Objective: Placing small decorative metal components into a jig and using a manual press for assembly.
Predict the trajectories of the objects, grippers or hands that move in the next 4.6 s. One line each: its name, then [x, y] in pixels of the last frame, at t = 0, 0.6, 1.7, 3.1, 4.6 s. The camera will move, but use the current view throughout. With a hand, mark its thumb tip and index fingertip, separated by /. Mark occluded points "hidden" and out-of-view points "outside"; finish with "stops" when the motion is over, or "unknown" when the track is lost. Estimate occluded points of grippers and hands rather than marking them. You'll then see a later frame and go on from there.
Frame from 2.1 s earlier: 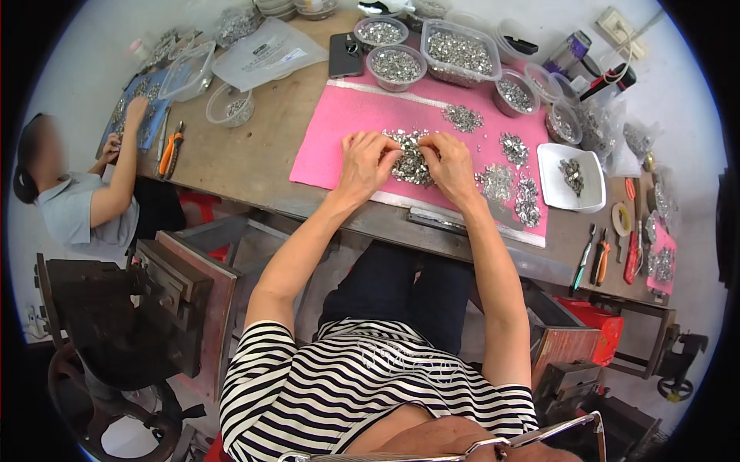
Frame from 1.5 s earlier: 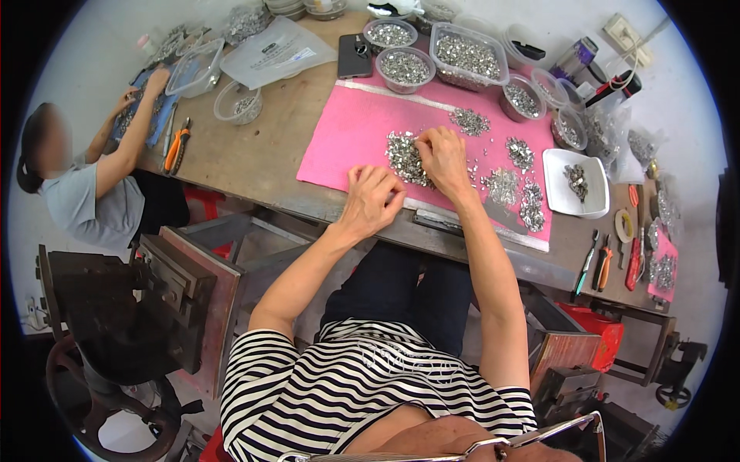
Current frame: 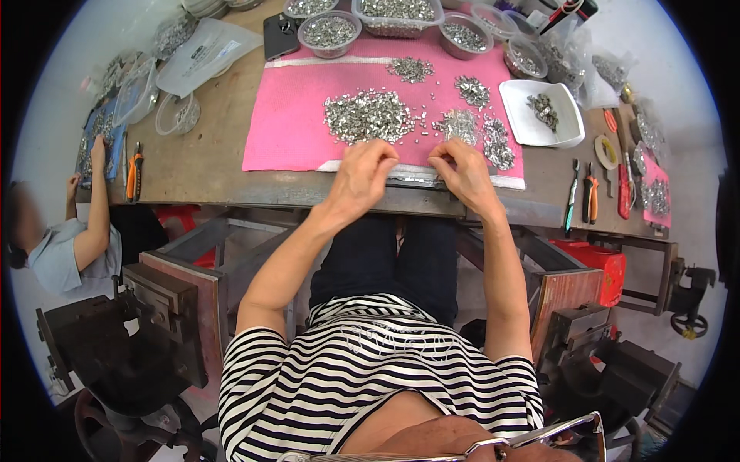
long hinged metal jig: [415, 180] [425, 183] [416, 178] [434, 183] [417, 176]
left hand: [391, 160]/[391, 157] [420, 180]/[419, 174] [346, 107]/[345, 101] [425, 177]/[426, 172] [404, 187]/[404, 164]
right hand: [433, 161]/[437, 156] [432, 183]/[436, 176] [453, 174]/[453, 170] [465, 171]/[465, 163] [454, 189]/[461, 163]

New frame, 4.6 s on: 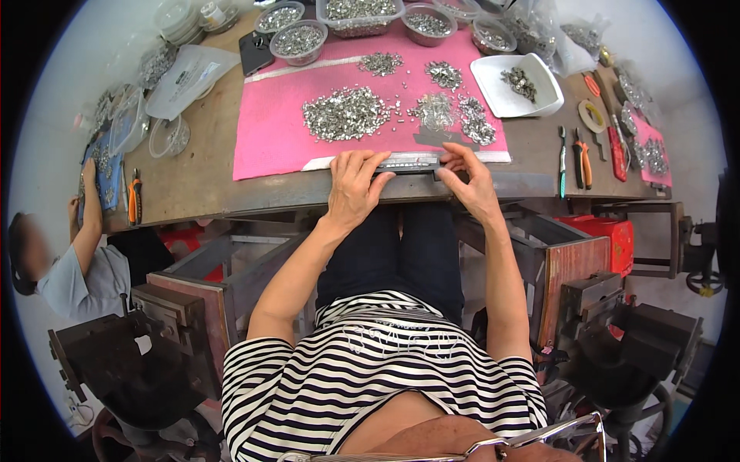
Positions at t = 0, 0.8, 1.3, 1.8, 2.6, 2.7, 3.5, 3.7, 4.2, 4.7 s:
long hinged metal jig: [406, 166] [410, 168] [425, 158] [424, 160] [495, 201] [539, 240] [579, 303] [589, 307] stops
left hand: [390, 176]/[386, 153] [395, 177]/[391, 154] [408, 172]/[400, 150] [406, 175]/[397, 151] [458, 184]/[467, 167] [516, 214]/[530, 199] [594, 290]/[603, 285] [584, 308]/[599, 290] [564, 326]/[596, 297] [569, 328]/[599, 302]
right hand: [440, 171]/[443, 145] [450, 173]/[448, 157] [461, 160]/[458, 148] [457, 180]/[455, 148] [510, 251]/[531, 227] [535, 286]/[556, 271] [569, 341]/[585, 345] outside outside outside

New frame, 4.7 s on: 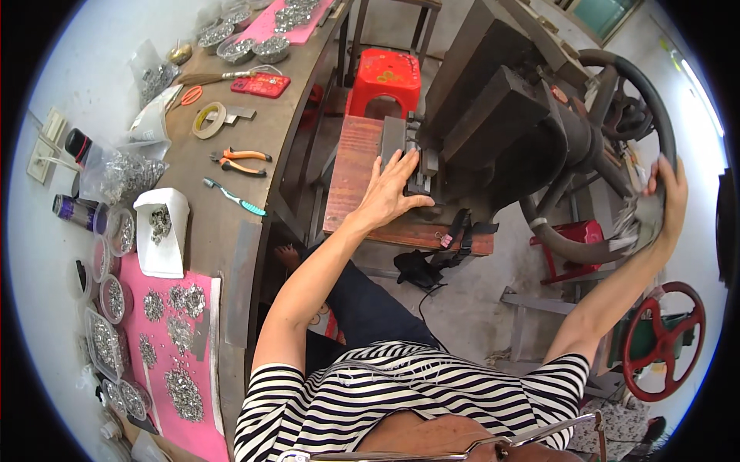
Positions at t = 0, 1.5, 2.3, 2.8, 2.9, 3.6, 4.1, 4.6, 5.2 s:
long hinged metal jig: [413, 171] [414, 167] [289, 274] [249, 345] [249, 351] [241, 362] [229, 361] [224, 356] [225, 367]
dark iron press handwheel: [597, 156] [602, 159] [601, 185] stops
left hand: [431, 205]/[415, 152] [402, 171]/[402, 144] [285, 294]/[271, 287] [254, 358]/[238, 356] [254, 365]/[238, 365] [247, 377]/[231, 379] [235, 372]/[221, 372] [230, 368]/[216, 366] [243, 425]/[243, 412]
right hand: [659, 160]/[656, 170] [662, 135]/[674, 125] outside outside outside [233, 448]/[217, 459] [234, 336]/[218, 336] [236, 342]/[207, 336] [234, 344]/[213, 339]

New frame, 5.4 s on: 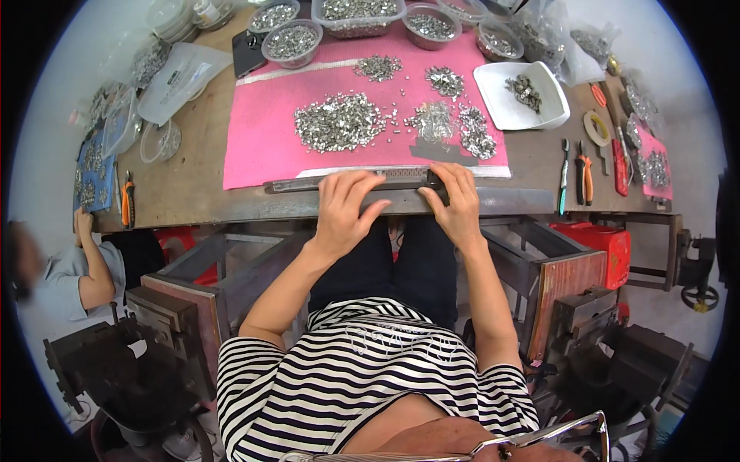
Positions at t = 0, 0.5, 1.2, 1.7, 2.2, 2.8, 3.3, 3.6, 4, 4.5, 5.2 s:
long hinged metal jig: [395, 179] [399, 179] [399, 179] [396, 181] [392, 180] [390, 180] [370, 180] [370, 180] [370, 180] [370, 181] [386, 179]
left hand: [380, 201]/[375, 179] [381, 193]/[372, 163] [371, 194]/[366, 168] [371, 195]/[366, 168] [373, 196]/[367, 169] [374, 194]/[368, 168] [357, 148]/[358, 144] [358, 151]/[359, 146] [361, 151]/[359, 147] [365, 151]/[363, 147] [384, 179]/[382, 174]
right hand: [427, 186]/[436, 165] [444, 165]/[440, 155] [464, 130]/[465, 126] [464, 130]/[469, 132] [428, 180]/[431, 176] [427, 176]/[430, 168] [387, 147]/[389, 144] [380, 146]/[383, 143] [404, 155]/[406, 154] [399, 174]/[400, 171] [406, 169]/[404, 163]

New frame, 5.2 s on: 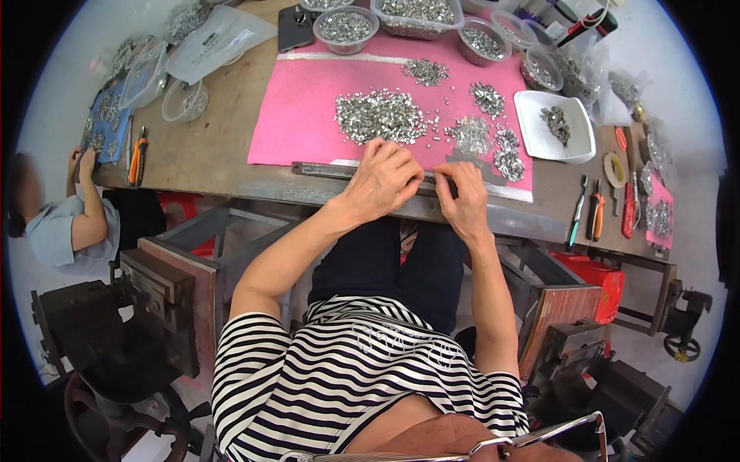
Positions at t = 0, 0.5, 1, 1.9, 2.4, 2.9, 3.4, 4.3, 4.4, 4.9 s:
long hinged metal jig: [424, 182] [412, 181] [412, 181] [406, 179] [403, 178] [403, 178] [431, 187] [419, 181] stops
left hand: [415, 181]/[415, 176] [408, 168]/[408, 140] [387, 151]/[387, 145] [394, 150]/[386, 149] [389, 148]/[384, 147] [387, 150]/[386, 147] [426, 181]/[426, 176] [408, 171]/[409, 158] [400, 155]/[399, 149] [411, 153]/[406, 148]
right hand: [438, 175]/[439, 169] [419, 145]/[421, 141] [414, 144]/[420, 144] [431, 184]/[436, 180] [409, 150]/[410, 147] [419, 151]/[422, 148] [444, 187]/[447, 179] [446, 170]/[447, 166] [441, 159]/[442, 155] [430, 150]/[432, 147]

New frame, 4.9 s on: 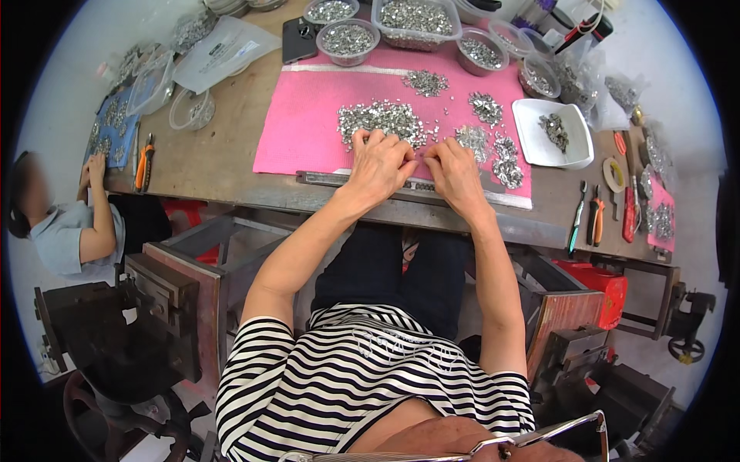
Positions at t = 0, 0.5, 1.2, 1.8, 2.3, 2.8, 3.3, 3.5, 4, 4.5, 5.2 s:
long hinged metal jig: [417, 189] [418, 190] [434, 195] [434, 195] [442, 193] [440, 195] [428, 191] [432, 191] [428, 188] [431, 188] [438, 193]
left hand: [412, 162]/[407, 157] [416, 160]/[411, 157] [411, 163]/[410, 161] [434, 193]/[434, 188] [431, 189]/[435, 179] [427, 187]/[434, 180] [414, 182]/[421, 178] [410, 178]/[418, 175] [406, 175]/[413, 171] [409, 176]/[416, 172] [423, 182]/[432, 170]
right hand: [430, 159]/[432, 156] [446, 191]/[450, 188] [473, 187]/[477, 182] [474, 188]/[478, 183] [498, 159]/[500, 155] [489, 142]/[491, 140] [473, 184]/[475, 182] [467, 183]/[465, 179] [468, 178]/[469, 178] [472, 181]/[477, 182] [461, 192]/[465, 190]

